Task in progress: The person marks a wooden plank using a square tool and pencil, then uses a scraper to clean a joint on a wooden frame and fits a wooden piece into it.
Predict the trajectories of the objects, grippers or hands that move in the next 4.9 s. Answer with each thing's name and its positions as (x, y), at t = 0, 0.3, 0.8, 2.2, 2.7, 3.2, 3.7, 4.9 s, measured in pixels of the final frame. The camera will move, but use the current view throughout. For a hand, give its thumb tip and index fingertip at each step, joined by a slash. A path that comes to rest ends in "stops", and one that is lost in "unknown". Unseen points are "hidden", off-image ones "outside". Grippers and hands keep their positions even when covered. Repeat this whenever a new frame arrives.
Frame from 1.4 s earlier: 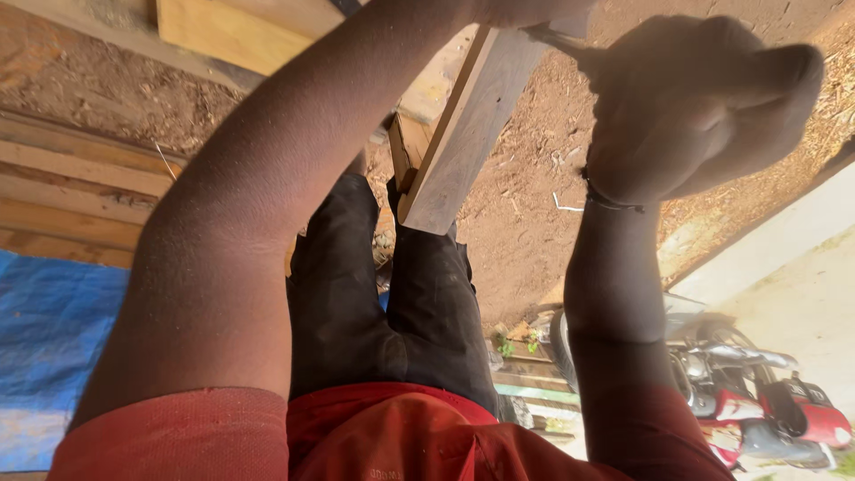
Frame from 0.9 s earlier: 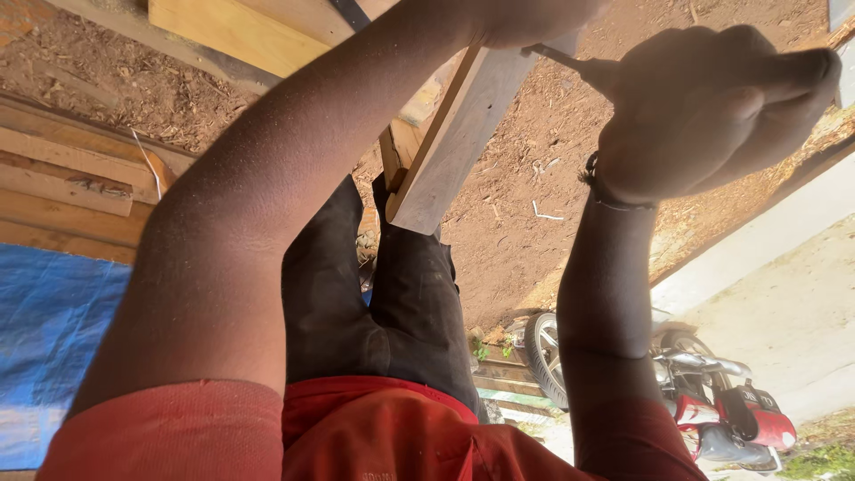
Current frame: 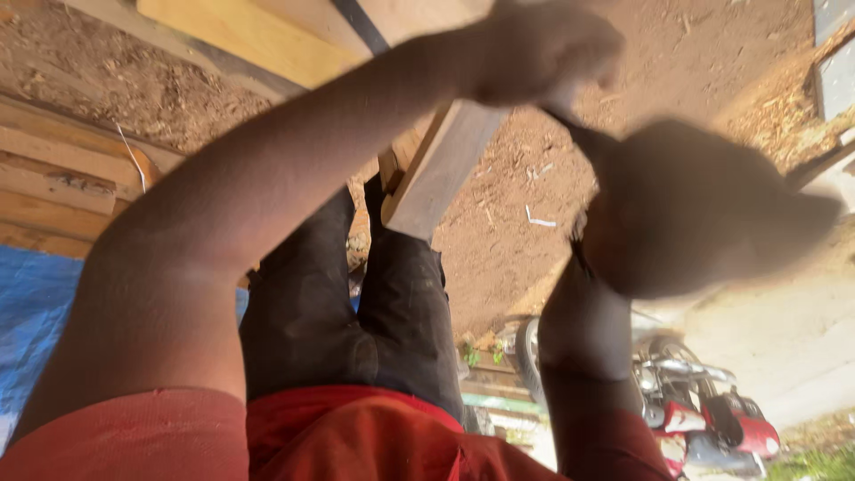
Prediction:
small wooden block: hidden hidden hidden (264, 463) outside hidden outside hidden
metal scraper tool with dark handle: (585, 136) (536, 90) (569, 153) hidden hidden hidden hidden hidden
left hand: (600, 26)/(588, 50) (583, 34)/(575, 59) (588, 58)/(595, 55) outside/(236, 434) unknown
right hand: (652, 150)/(616, 137) (642, 148)/(626, 119) (623, 154)/(607, 131) outside outside unknown

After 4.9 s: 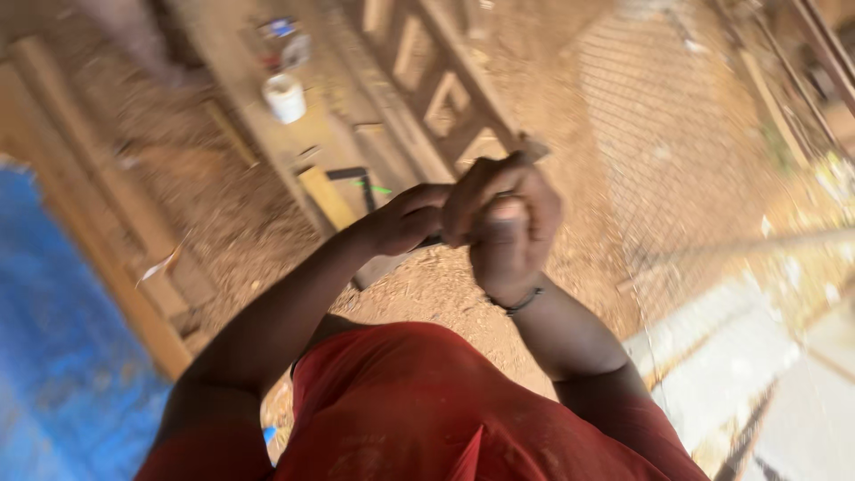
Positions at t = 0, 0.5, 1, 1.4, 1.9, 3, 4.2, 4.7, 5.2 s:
small wooden block: hidden hidden hidden hidden hidden hidden (482, 186) (374, 251) (379, 289)
metal scraper tool with dark handle: (436, 240) (575, 195) (532, 199) (521, 177) (519, 187) (517, 191) (549, 227) (432, 194) (438, 200)
left hand: (448, 218)/(469, 210) (575, 188)/(583, 195) (552, 184)/(559, 185) (559, 155)/(566, 160) (555, 161)/(556, 171) (553, 173)/(559, 172) (474, 137)/(487, 163) (326, 231)/(364, 232) (355, 278)/(365, 275)
right hand: (516, 212)/(480, 203) (659, 171)/(623, 167) (583, 158)/(568, 163) (593, 171)/(572, 168) (584, 177)/(564, 173) (587, 164)/(564, 166) (565, 183)/(563, 195) (443, 172)/(442, 167) (438, 208)/(442, 210)

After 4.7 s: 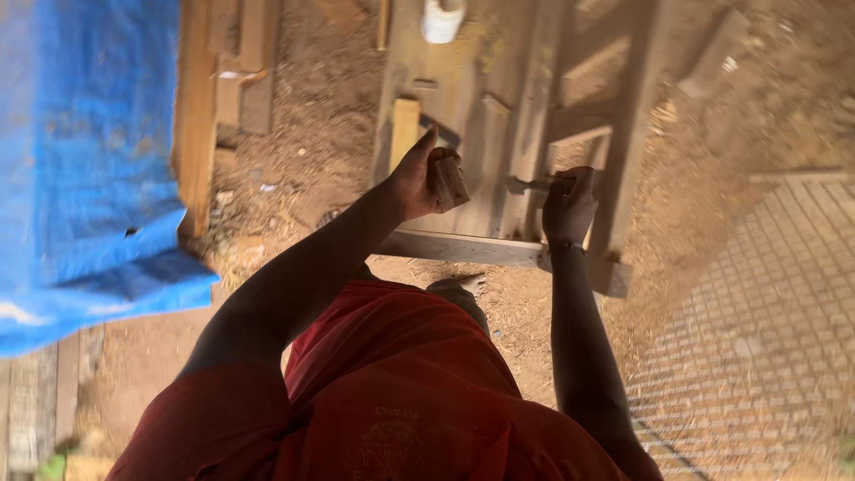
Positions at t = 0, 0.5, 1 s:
small wooden block: (449, 180) (421, 213) (469, 176)
left hand: (431, 125)/(458, 158) (412, 184)/(423, 191) (457, 129)/(469, 142)
right hand: (566, 178)/(570, 173) (520, 192)/(521, 196) (508, 179)/(486, 175)

